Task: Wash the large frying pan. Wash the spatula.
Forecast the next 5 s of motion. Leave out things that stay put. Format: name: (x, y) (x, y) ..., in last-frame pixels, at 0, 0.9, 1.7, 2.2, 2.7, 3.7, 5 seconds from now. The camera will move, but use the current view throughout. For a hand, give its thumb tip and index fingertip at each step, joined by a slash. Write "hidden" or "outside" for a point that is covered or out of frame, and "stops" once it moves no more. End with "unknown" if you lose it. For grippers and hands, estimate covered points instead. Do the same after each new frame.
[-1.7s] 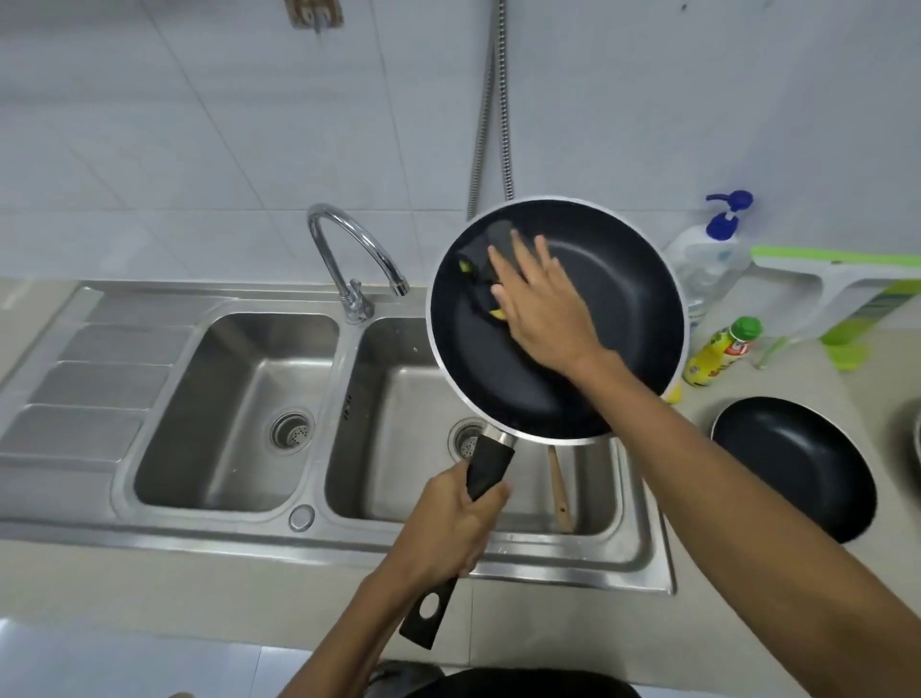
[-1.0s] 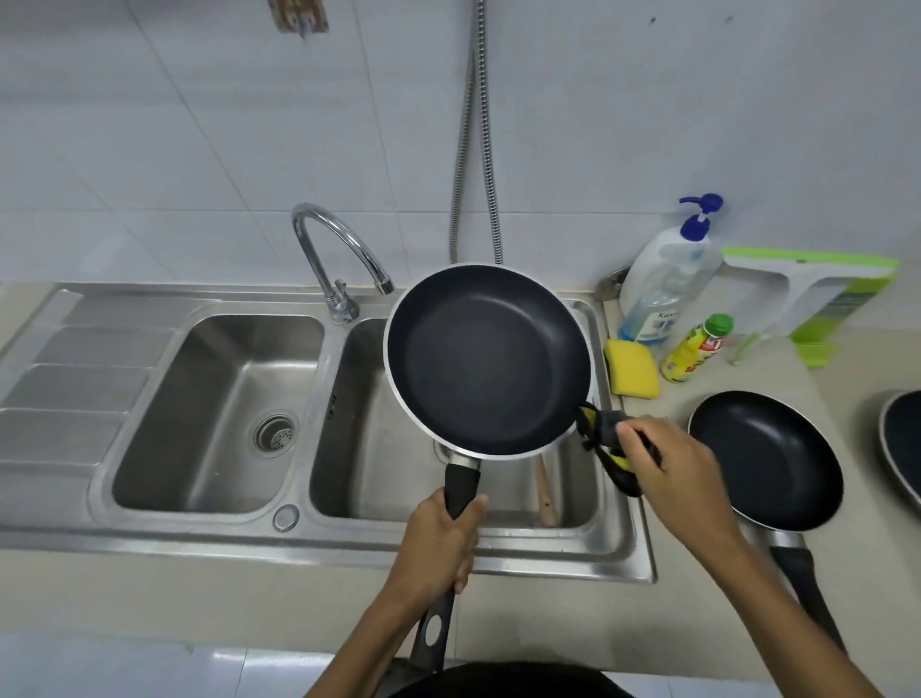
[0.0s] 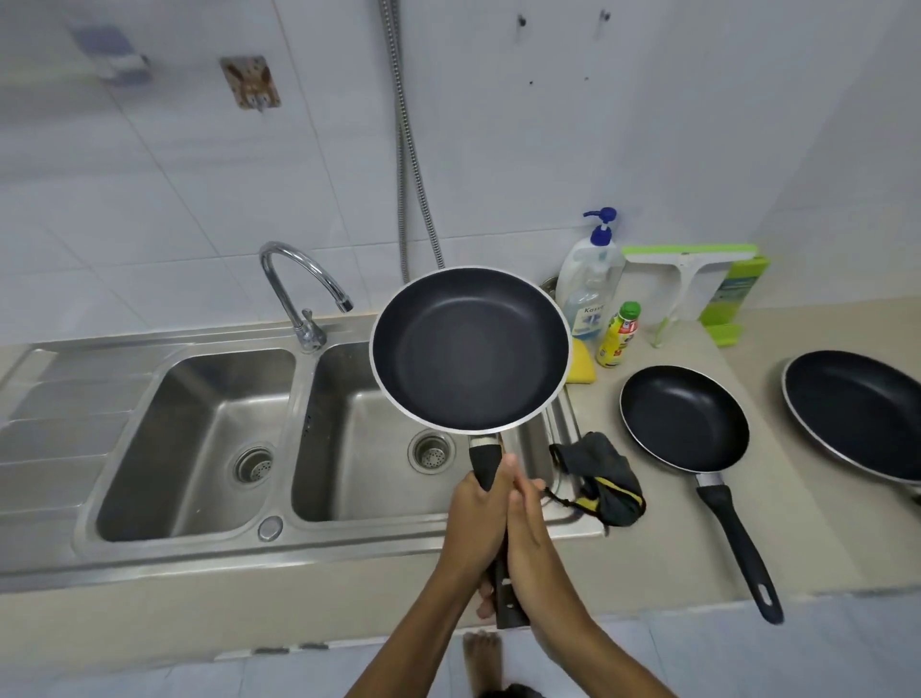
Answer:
large black frying pan with silver rim: (471, 350) (850, 392) outside outside outside outside hidden
left hand: (512, 452)/(531, 486) (919, 533)/outside outside outside outside outside (842, 646)/(747, 641)
right hand: (511, 487)/(501, 467) outside/(884, 584) outside outside outside outside (864, 647)/(803, 595)

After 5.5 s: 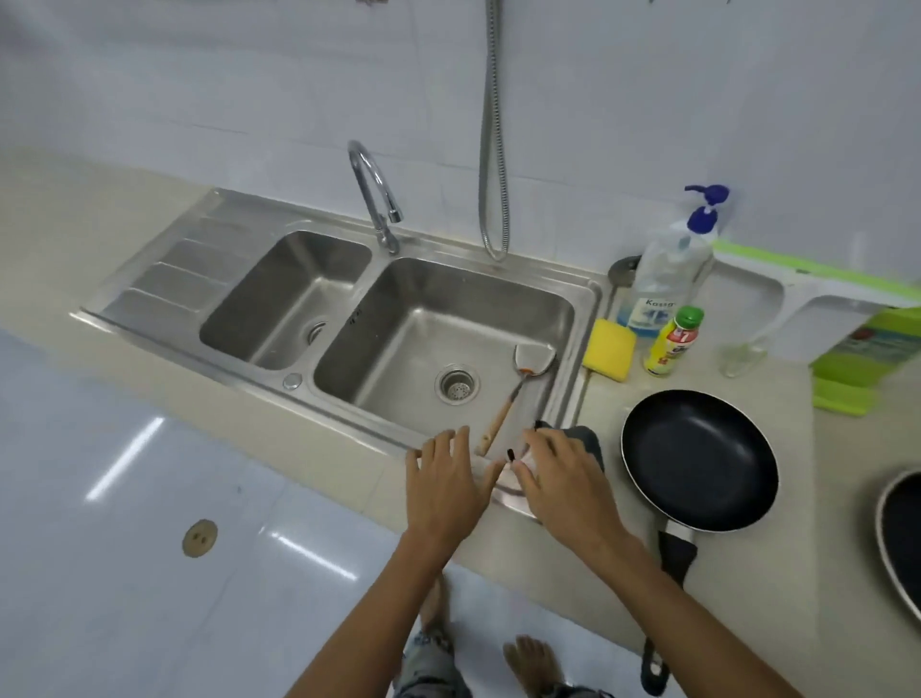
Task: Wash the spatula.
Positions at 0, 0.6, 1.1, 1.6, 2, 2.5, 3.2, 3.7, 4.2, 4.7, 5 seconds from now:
metal spatula with wooden handle: (514, 394) (514, 394) (513, 399) (471, 370) (434, 335) (433, 346) (434, 335) (430, 325) (426, 332) (421, 299) (426, 312)
yellow sponge: (609, 350) (609, 350) (608, 340) (561, 335) (435, 351) (476, 301) (473, 286) (463, 282) (433, 282) (384, 312) (480, 268)
left hand: (500, 464)/(465, 446) (484, 394)/(473, 375) (515, 403)/(508, 426) (461, 386)/(461, 394) (421, 348)/(427, 370) (412, 351)/(425, 363) (414, 341)/(424, 352) (409, 330)/(419, 344) (402, 356)/(407, 342) (383, 339)/(387, 326) (385, 350)/(389, 330)
right hand: (520, 469)/(530, 450) (559, 355)/(582, 340) (588, 363)/(608, 347) (547, 346)/(574, 334) (434, 337)/(425, 348) (486, 309)/(488, 308) (483, 296)/(483, 297) (477, 285)/(479, 288) (445, 295)/(445, 292) (400, 335)/(399, 330) (492, 269)/(490, 272)

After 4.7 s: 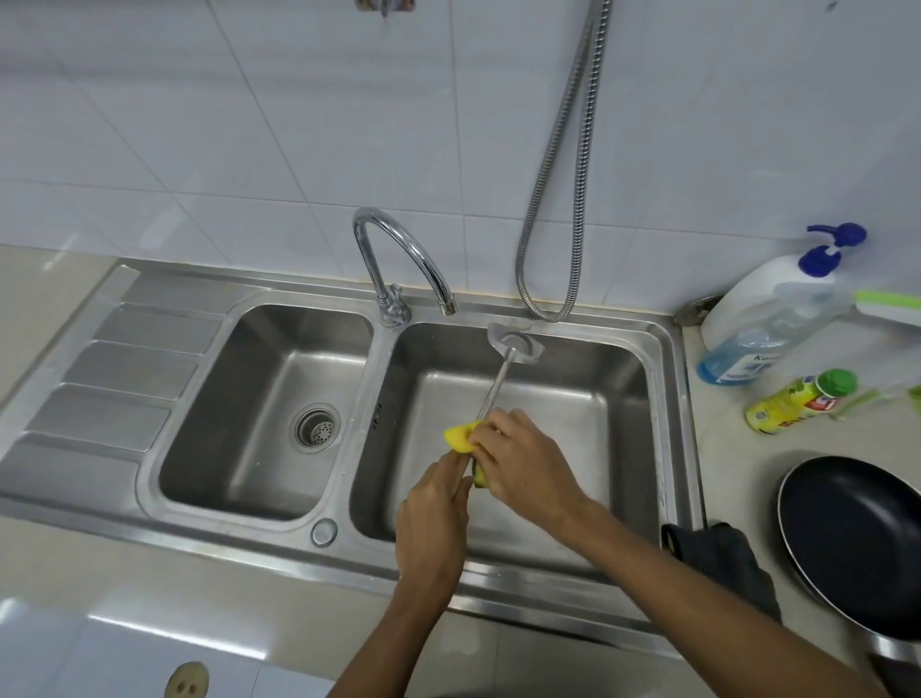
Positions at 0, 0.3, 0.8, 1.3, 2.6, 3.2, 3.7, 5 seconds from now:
metal spatula with wooden handle: (491, 400) (505, 420) (491, 432) (502, 448) (497, 432) (476, 409) (493, 402) (523, 462)
yellow sponge: (465, 442) (558, 347) (614, 396) (691, 390) (698, 407) stops
chrome faucet lever: (394, 298) (394, 298) (394, 298) (394, 298) (397, 328) stops
left hand: (467, 476)/(471, 458) (477, 493)/(479, 466) (484, 492)/(481, 478) (507, 476)/(527, 484) (411, 385)/(395, 349) (473, 442)/(478, 446) (505, 415)/(516, 420) (551, 486)/(560, 495)
right hand: (486, 462)/(484, 457) (569, 345)/(563, 347) (619, 387)/(622, 393) (681, 410)/(712, 391) (507, 454)/(497, 453) (488, 422)/(481, 436) (509, 411)/(500, 427) (557, 512)/(545, 490)

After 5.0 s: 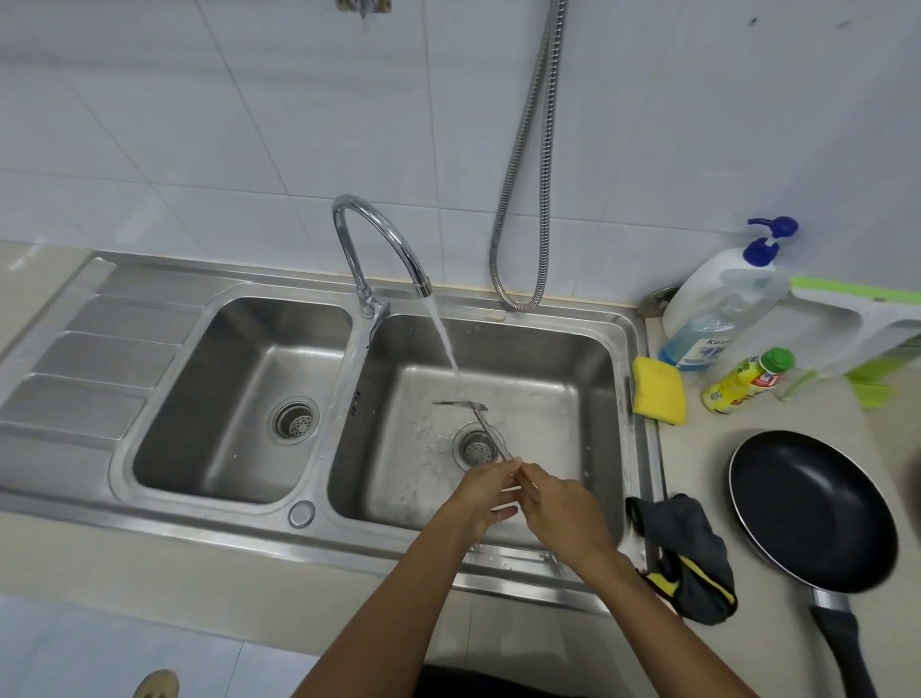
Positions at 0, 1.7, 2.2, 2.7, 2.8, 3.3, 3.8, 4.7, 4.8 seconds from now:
dark grey and yellow cloth: (685, 554) (685, 554) (685, 554) (672, 524) (674, 528) (507, 441) (508, 316) (570, 271) (576, 260)
metal spatula with wooden handle: (495, 439) (522, 425) (519, 432) (509, 446) (514, 454) (541, 412) (497, 442) (525, 412) (530, 397)
chrome faucet lever: (376, 319) (371, 286) stops
left hand: (521, 462)/(531, 471) (401, 309)/(383, 296) (530, 444)/(549, 471) (526, 478)/(527, 483) (524, 479)/(525, 491) (517, 485)/(531, 508) (492, 489)/(501, 503) (513, 466)/(526, 478) (517, 450)/(524, 469)
right hand: (527, 484)/(516, 466) (534, 444)/(529, 443) (528, 444)/(509, 447) (646, 560)/(653, 513) (655, 571)/(657, 529) (517, 456)/(503, 443) (532, 326)/(525, 303) (588, 272)/(590, 263) (597, 269)/(596, 259)

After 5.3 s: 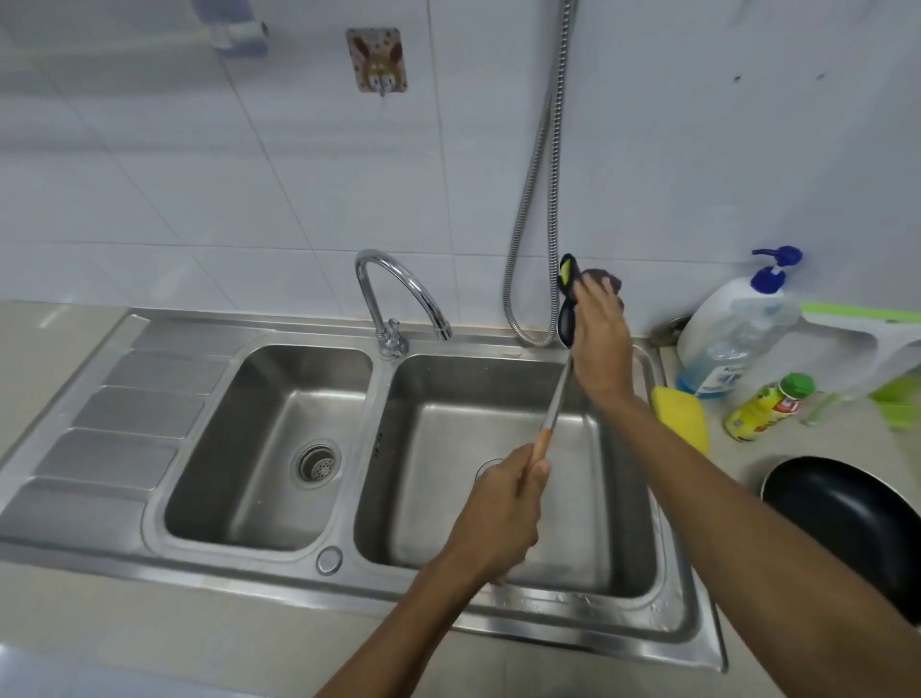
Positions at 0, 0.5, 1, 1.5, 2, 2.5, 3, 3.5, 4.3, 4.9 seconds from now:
dark grey and yellow cloth: (574, 295) (630, 305) (497, 396) (560, 319) (563, 303) (527, 358) (693, 503) (729, 564) (739, 607) (739, 607)
metal spatula with wooden handle: (554, 406) (501, 400) (514, 444) (534, 428) (529, 417) (493, 406) (512, 426) (534, 459) (693, 597) outside
left hand: (543, 453)/(551, 471) (506, 474)/(498, 483) (524, 473)/(527, 494) (517, 498)/(513, 527) (513, 486)/(511, 511) (489, 464)/(485, 486) (483, 471)/(469, 495) (514, 531)/(518, 542) (753, 674)/(683, 599) outside
right hand: (585, 315)/(580, 290) (657, 293)/(642, 297) (522, 390)/(515, 358) (579, 291)/(565, 288) (583, 300)/(570, 294) (537, 355)/(528, 339) (704, 512)/(704, 486) (702, 598)/(749, 566) outside outside

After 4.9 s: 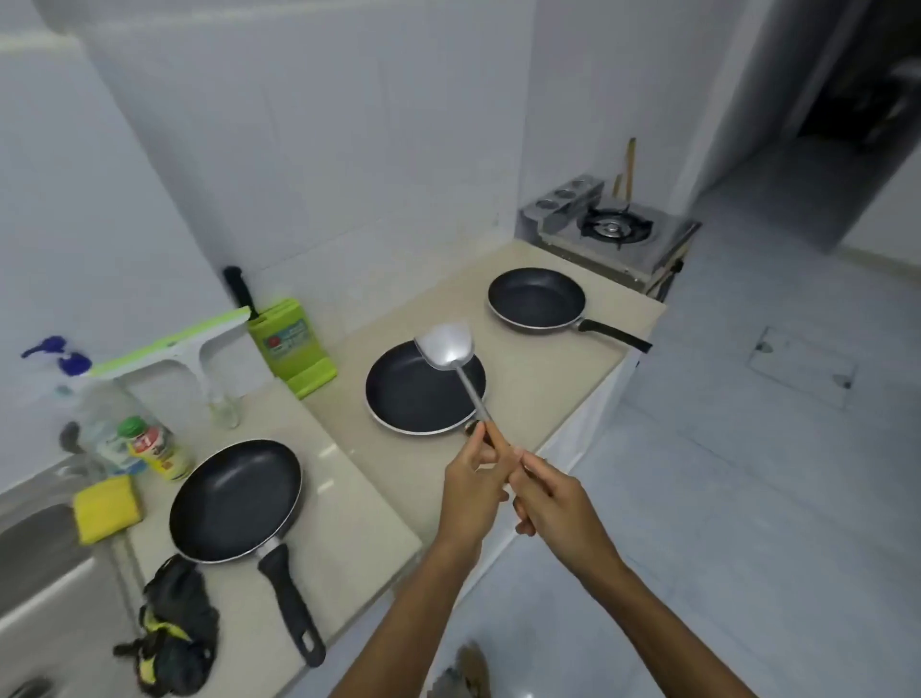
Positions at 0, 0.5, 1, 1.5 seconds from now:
metal spatula with wooden handle: (473, 397) (566, 309) (566, 285) (558, 292)
left hand: (517, 442)/(488, 413) (594, 325)/(571, 327) (591, 300)/(588, 299) (579, 305)/(563, 304)
right hand: (511, 465)/(498, 448) (589, 330)/(578, 333) (591, 304)/(581, 304) (588, 306)/(580, 308)

